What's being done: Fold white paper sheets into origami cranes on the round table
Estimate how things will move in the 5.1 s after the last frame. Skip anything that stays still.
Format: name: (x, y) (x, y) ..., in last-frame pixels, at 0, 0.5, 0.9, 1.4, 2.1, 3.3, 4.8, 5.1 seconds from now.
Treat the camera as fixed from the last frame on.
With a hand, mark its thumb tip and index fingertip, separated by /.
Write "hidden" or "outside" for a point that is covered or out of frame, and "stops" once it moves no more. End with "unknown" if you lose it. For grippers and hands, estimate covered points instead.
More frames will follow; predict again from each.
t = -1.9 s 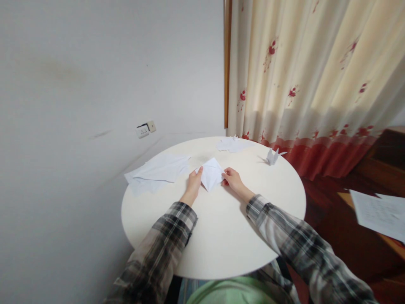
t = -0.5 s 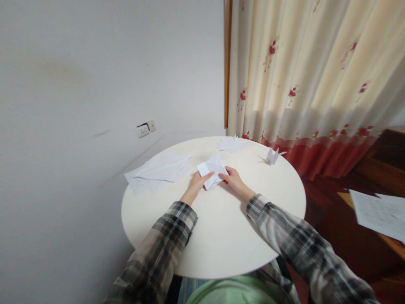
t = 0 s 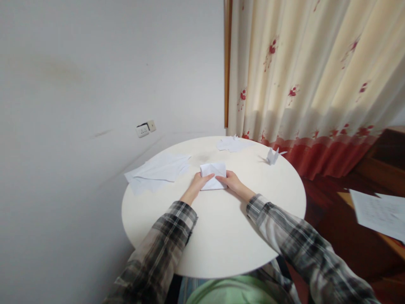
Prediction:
partly folded white origami paper: (213, 176) (213, 179) (212, 178) (213, 179) (213, 178) (215, 170) (223, 164) (220, 167)
left hand: (215, 175)/(213, 172) (210, 169)/(212, 171) (205, 165)/(210, 171) (213, 172)/(213, 170) (213, 173)/(214, 170) (212, 170)/(215, 168) (216, 172)/(219, 177) (219, 175)/(220, 176)
right hand: (216, 177)/(216, 175) (215, 177)/(216, 178) (215, 177)/(215, 178) (217, 175)/(217, 178) (216, 179)/(215, 175) (228, 169)/(226, 167) (235, 166)/(235, 163) (232, 167)/(232, 164)

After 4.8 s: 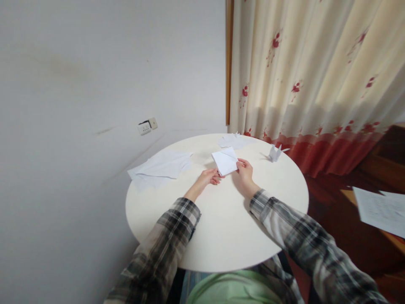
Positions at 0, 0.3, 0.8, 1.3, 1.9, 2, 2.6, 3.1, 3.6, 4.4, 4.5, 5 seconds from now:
partly folded white origami paper: (225, 161) (222, 164) (216, 173) (213, 177) (216, 170) (217, 171) (216, 173) (219, 173) (215, 169) stops
left hand: (218, 169)/(222, 174) (221, 172)/(222, 173) (211, 173)/(207, 160) (209, 173)/(211, 168) (203, 166)/(203, 164) (209, 168)/(211, 166) (215, 177)/(222, 171) (215, 177)/(220, 167) (216, 177)/(216, 163) (218, 177)/(218, 164) (217, 176)/(219, 165) (221, 177)/(221, 169)
right hand: (237, 163)/(237, 161) (234, 164)/(234, 161) (226, 168)/(224, 167) (218, 175)/(217, 169) (229, 170)/(225, 169) (229, 169)/(225, 168) (227, 173)/(223, 167) (225, 170)/(223, 168) (223, 168)/(224, 163) (223, 172)/(222, 164) stops

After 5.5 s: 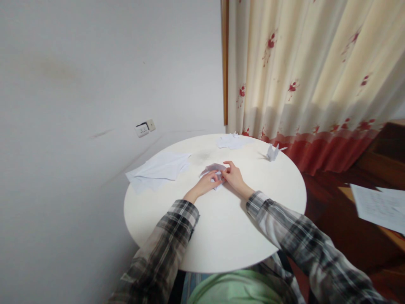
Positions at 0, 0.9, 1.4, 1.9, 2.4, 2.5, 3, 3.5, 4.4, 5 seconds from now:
left hand: (222, 181)/(218, 185) (219, 184)/(218, 186) (220, 185)/(219, 187) (219, 186)/(220, 187) (220, 188)/(221, 188) (220, 188)/(221, 188) (219, 188)/(220, 188) (220, 189)/(220, 189) (223, 184)/(221, 188) (221, 180)/(220, 182)

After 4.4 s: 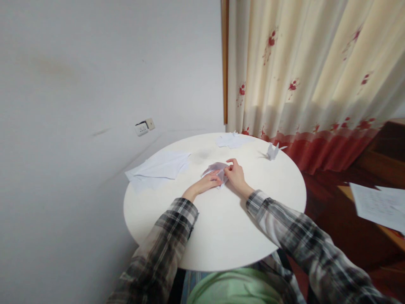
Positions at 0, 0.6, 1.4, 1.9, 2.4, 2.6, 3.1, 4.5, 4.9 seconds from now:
left hand: (223, 183)/(221, 187) (221, 179)/(220, 181) (220, 177)/(221, 177) (220, 179)/(221, 172) (219, 176)/(221, 175) (218, 174)/(219, 177) (216, 175)/(217, 177) (219, 174)/(218, 175) (220, 174)/(217, 176)
right hand: (227, 169)/(226, 163) (226, 170)/(224, 162) (222, 171)/(222, 167) (222, 175)/(222, 169) (223, 172)/(221, 167) (221, 172)/(219, 168) (218, 175)/(219, 169) (227, 168)/(222, 168) (228, 170)/(222, 169)

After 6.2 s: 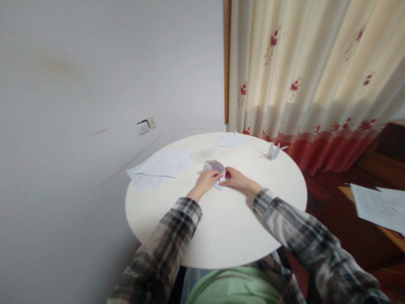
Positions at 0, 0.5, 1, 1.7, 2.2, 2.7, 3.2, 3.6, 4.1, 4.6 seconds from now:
partly folded white origami paper: (218, 171) (218, 173) (218, 176) stops
right hand: (220, 185)/(223, 175) (219, 187)/(225, 179) (223, 190)/(223, 174) (224, 190)/(223, 175) (224, 190)/(222, 175) (222, 183)/(224, 175) (223, 191)/(223, 174) (224, 194)/(221, 175) (224, 196)/(220, 175) (224, 183)/(222, 175)

